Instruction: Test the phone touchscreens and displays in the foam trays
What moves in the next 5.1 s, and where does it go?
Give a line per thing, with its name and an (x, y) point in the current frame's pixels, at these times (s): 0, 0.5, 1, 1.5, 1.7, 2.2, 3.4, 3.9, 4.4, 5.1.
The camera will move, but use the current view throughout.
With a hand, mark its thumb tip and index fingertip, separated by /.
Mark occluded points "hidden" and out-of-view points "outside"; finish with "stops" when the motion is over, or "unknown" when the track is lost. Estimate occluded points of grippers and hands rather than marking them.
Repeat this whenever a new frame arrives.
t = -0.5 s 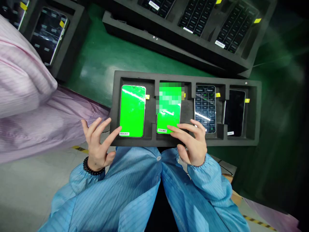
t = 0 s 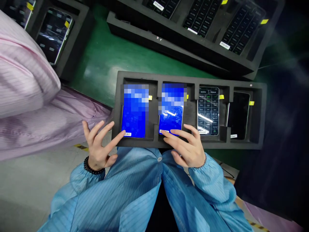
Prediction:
smartphone with lit screen: (172, 111) (172, 111) (172, 111) (171, 113) (171, 115) (187, 123) (180, 161) (186, 159) (191, 162) (191, 159)
clear screen film with yellow tab: (172, 111) (172, 111) (172, 111) (171, 113) (171, 115) (186, 123) (189, 170) (184, 154) (198, 121) (187, 114)
left hand: (117, 159)/(124, 133) (116, 158)/(122, 133) (113, 159)/(121, 131) (166, 110)/(172, 83) (158, 120)/(162, 89) (165, 108)/(182, 110) (176, 134)/(201, 149) (184, 132)/(214, 153) (183, 134)/(204, 141) (174, 125)/(211, 141)
right hand: (173, 149)/(163, 140) (169, 149)/(161, 137) (177, 145)/(166, 133) (184, 89)/(177, 85) (182, 87)/(177, 91) (246, 77)/(222, 92) (228, 223)/(209, 199) (244, 147)/(214, 140) (229, 161)/(225, 127) (233, 143)/(208, 113)

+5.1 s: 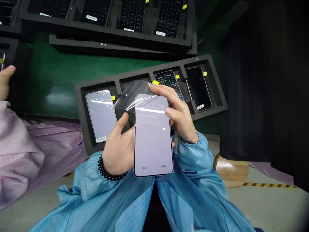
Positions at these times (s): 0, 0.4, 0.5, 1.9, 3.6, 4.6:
smartphone with lit screen: (154, 135) (154, 130) (153, 129) (139, 103) stops
smartphone with lit screen: (102, 116) (102, 116) (102, 116) (96, 122) hidden (153, 135)
clear screen film with yellow tab: (134, 97) (138, 94) (141, 106) (136, 101) stops
clear screen film with yellow tab: (102, 116) (102, 116) (102, 116) hidden (143, 144) (136, 93)
left hand: (130, 111)/(163, 113) (132, 111)/(160, 111) (130, 111)/(159, 112) (86, 107)/(97, 102) unknown
right hand: (166, 105)/(148, 90) (166, 102)/(151, 101) (194, 93)/(169, 116) (175, 104)/(165, 114) (152, 111)/(155, 129) (152, 102)/(147, 102)

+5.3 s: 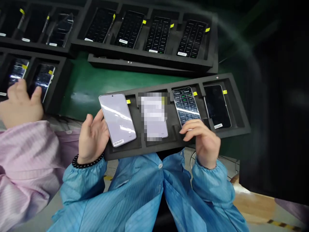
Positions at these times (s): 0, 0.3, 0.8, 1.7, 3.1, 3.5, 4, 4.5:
left hand: (92, 112)/(114, 106) (102, 148)/(110, 126) (113, 165)/(113, 140) (114, 165)/(114, 145) (113, 166)/(113, 142) (116, 164)/(117, 139) (103, 149)/(103, 118) (115, 116)/(116, 93)
right hand: (204, 136)/(185, 142) (164, 143)/(157, 141) (154, 149)/(148, 133) (154, 149)/(149, 129) (153, 151)/(147, 129) (153, 151)/(146, 133) (156, 148)/(150, 124) (156, 98)/(154, 86)

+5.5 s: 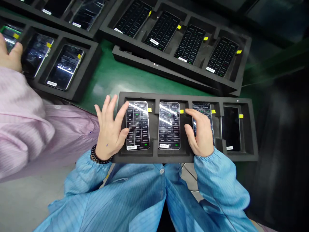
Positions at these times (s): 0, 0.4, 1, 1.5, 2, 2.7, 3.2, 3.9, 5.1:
left hand: (130, 129)/(129, 101) (121, 133)/(124, 112) (125, 123)/(123, 100) (129, 131)/(133, 112) (128, 135)/(133, 116) (124, 160)/(135, 134) (118, 181)/(132, 151) (113, 176)/(132, 144) (106, 110)/(113, 93)
right hand: (186, 125)/(185, 110) (183, 122)/(182, 108) (150, 116)/(147, 106) (145, 116)/(144, 105) (148, 131)/(144, 124) (148, 143)/(141, 133) (145, 161)/(137, 149) (151, 155)/(146, 146) (128, 115)/(126, 106)

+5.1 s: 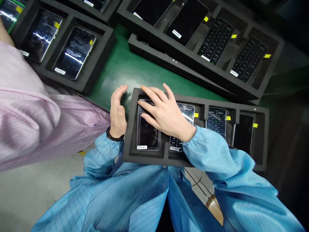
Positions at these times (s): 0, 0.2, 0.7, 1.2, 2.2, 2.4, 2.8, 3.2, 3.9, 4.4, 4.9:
left hand: (121, 108)/(127, 89) (120, 108)/(126, 89) (120, 108)/(126, 88) (121, 109)/(125, 88) (121, 107)/(126, 88) (120, 110)/(125, 90) (119, 114)/(123, 93) (117, 109)/(122, 88) (116, 102)/(123, 84) (117, 104)/(124, 85) (123, 97)/(128, 80)
right hand: (141, 114)/(139, 104) (142, 115)/(139, 104) (149, 115)/(148, 106) (159, 118)/(158, 109) (144, 112)/(142, 104) (139, 115)/(138, 107) (139, 119)/(137, 110) (137, 163)/(136, 153) (156, 153)/(156, 151) (142, 160)/(137, 149) (144, 151)/(140, 143)

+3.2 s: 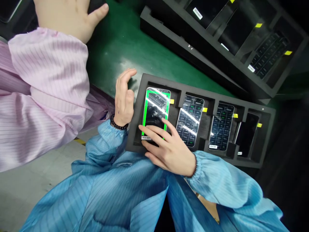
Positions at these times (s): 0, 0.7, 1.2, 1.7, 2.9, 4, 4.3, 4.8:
left hand: (130, 93)/(136, 71) (130, 85)/(138, 67) (130, 87)/(138, 68) (137, 81)/(142, 64) (141, 76)/(145, 60) (134, 91)/(139, 72) (134, 91)/(139, 72) (159, 124)/(171, 103)
right hand: (146, 152)/(143, 143) (165, 143)/(163, 141) (150, 149)/(145, 139) (153, 140)/(148, 132) (149, 136)/(146, 128) (167, 149)/(166, 148) (188, 121)/(180, 115) (214, 131)/(203, 123)

